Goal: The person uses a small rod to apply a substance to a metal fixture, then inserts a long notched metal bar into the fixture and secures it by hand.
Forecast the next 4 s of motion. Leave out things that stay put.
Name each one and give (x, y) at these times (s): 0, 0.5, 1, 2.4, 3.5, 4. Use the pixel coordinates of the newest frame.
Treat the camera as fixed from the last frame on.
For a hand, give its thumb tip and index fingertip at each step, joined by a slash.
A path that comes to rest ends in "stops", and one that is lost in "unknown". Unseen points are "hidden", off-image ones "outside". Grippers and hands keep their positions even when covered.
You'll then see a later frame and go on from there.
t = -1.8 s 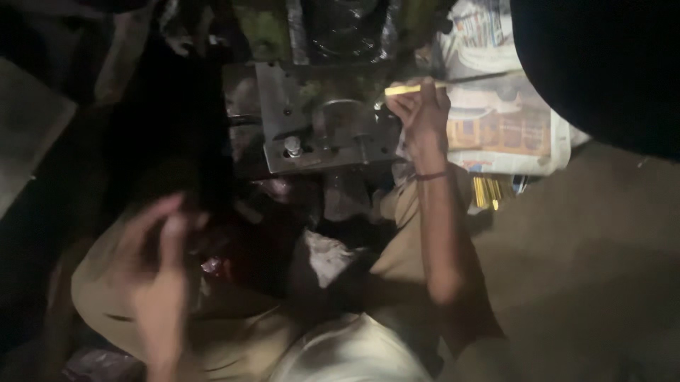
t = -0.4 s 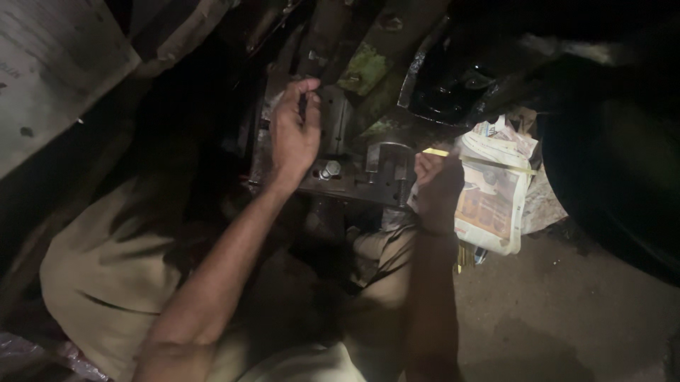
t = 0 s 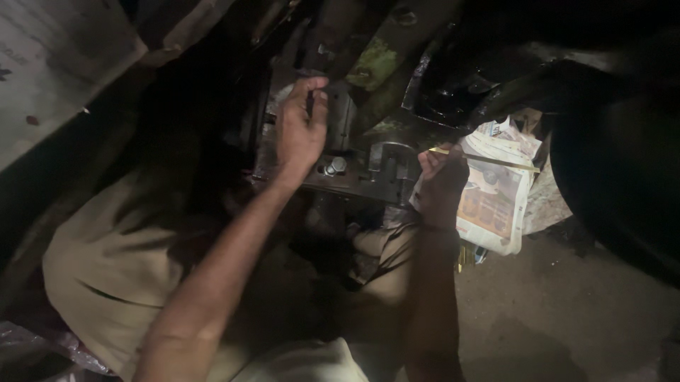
long brass strip: (467, 157) (466, 153) (463, 153) (457, 153) (445, 149) (444, 151)
left hand: (320, 94)/(323, 82) (315, 96)/(319, 84) (316, 93)/(320, 82) (317, 94)/(322, 83) (346, 121)/(341, 128) (343, 122)/(341, 128)
right hand: (448, 151)/(443, 147) (428, 153)/(453, 140) (441, 152)/(449, 144) (424, 154)/(442, 142) (456, 144)/(445, 147) (451, 149)/(448, 144)

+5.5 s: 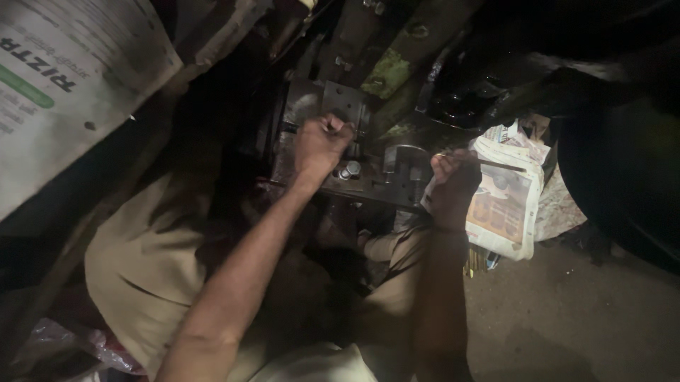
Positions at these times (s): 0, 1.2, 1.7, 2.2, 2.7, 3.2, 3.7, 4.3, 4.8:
right hand: (475, 156)/(460, 153) (461, 151)/(454, 152) (474, 153)/(461, 153) (471, 153)/(459, 153) (467, 152)/(455, 153) (477, 151)/(463, 149) (478, 153)/(461, 151) (471, 154)/(459, 154) (457, 157)/(459, 152)

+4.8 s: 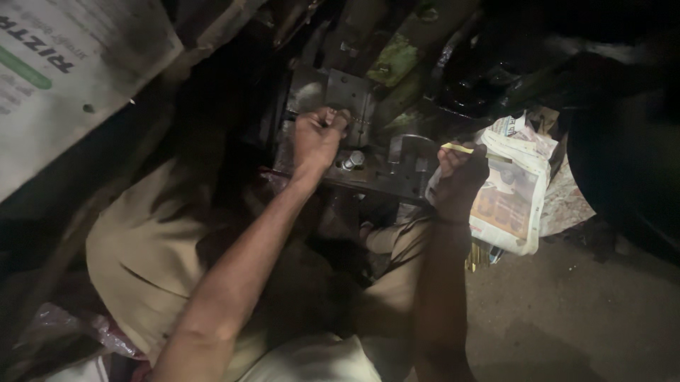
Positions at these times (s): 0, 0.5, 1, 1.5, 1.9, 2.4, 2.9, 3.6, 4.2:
left hand: (347, 112)/(344, 124) (346, 112)/(345, 123) (354, 111)/(356, 128) (352, 113)/(351, 130) (348, 110)/(350, 122) (353, 111)/(352, 130) stops
right hand: (462, 150)/(464, 145) (484, 151)/(468, 148) (453, 155)/(463, 145) (466, 150)/(464, 145) (458, 151)/(467, 142) (471, 146)/(465, 143) (461, 150)/(462, 144) (460, 151)/(466, 146) (476, 149)/(465, 146)

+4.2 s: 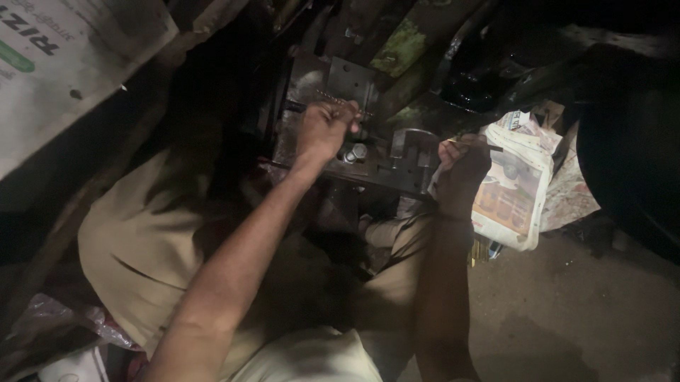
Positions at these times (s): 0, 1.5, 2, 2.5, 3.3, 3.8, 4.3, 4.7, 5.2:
long brass strip: (452, 140) (450, 139) (452, 137) (449, 138) (449, 140) (447, 140) (446, 138) (360, 110) (358, 115)
left hand: (354, 105)/(356, 125) (351, 106)/(354, 123) (355, 102)/(354, 122) (351, 105)/(351, 122) (350, 110)/(352, 126) (348, 104)/(347, 116) (344, 106)/(343, 119) (337, 270)/(333, 259) (316, 243)/(315, 222)

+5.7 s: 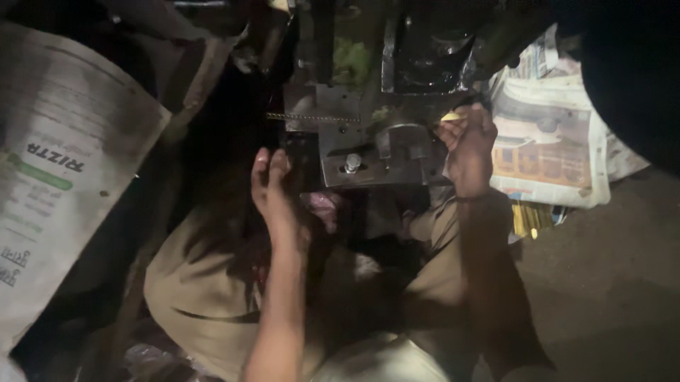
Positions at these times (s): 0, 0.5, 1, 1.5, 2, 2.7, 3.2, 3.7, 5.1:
long brass strip: (353, 120) (353, 121) (353, 120) (351, 119) (350, 120) (348, 121) (318, 122) (320, 118) (327, 116)
left hand: (279, 157)/(266, 147) (296, 121)/(304, 116) (335, 118)/(345, 129) (326, 118)/(336, 126) (325, 115)/(335, 127) (331, 118)/(342, 136) (332, 118)/(341, 140) (338, 115)/(335, 133) (339, 113)/(343, 123)
right hand: (478, 105)/(461, 111) (473, 107)/(467, 106) (471, 106)/(464, 109) (471, 105)/(460, 110) (465, 108)/(461, 107) (460, 109)/(451, 112) (460, 113)/(450, 118) (462, 116)/(452, 117) (461, 115)/(453, 128)

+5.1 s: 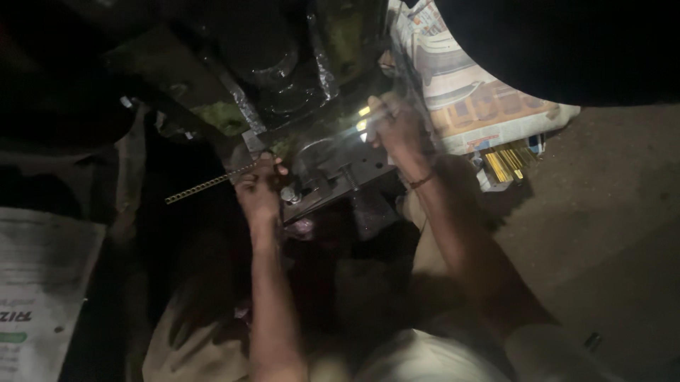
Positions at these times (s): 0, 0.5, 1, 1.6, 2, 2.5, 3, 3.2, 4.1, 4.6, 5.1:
long brass strip: (255, 166) (254, 165) (255, 168) (250, 168) (250, 169) (248, 173) (246, 174) (246, 174) (237, 175) stops
left hand: (265, 157)/(276, 162) (273, 154)/(277, 166) (271, 157)/(279, 166) (268, 159)/(271, 161) (275, 160)/(281, 163) (271, 163)/(280, 170) (271, 173)/(273, 169) (270, 173)/(273, 169) (272, 160)/(279, 163) (269, 169)/(258, 156) (266, 164)/(270, 174)
right hand: (368, 99)/(370, 113) (367, 100)/(370, 116) (366, 106)/(368, 121) (364, 107)/(366, 117) (362, 112)/(365, 118) (359, 108)/(361, 115) (360, 118)/(360, 124) (358, 118)/(361, 125) (361, 118)/(363, 122) (357, 121)/(358, 125) (356, 124)/(358, 128)

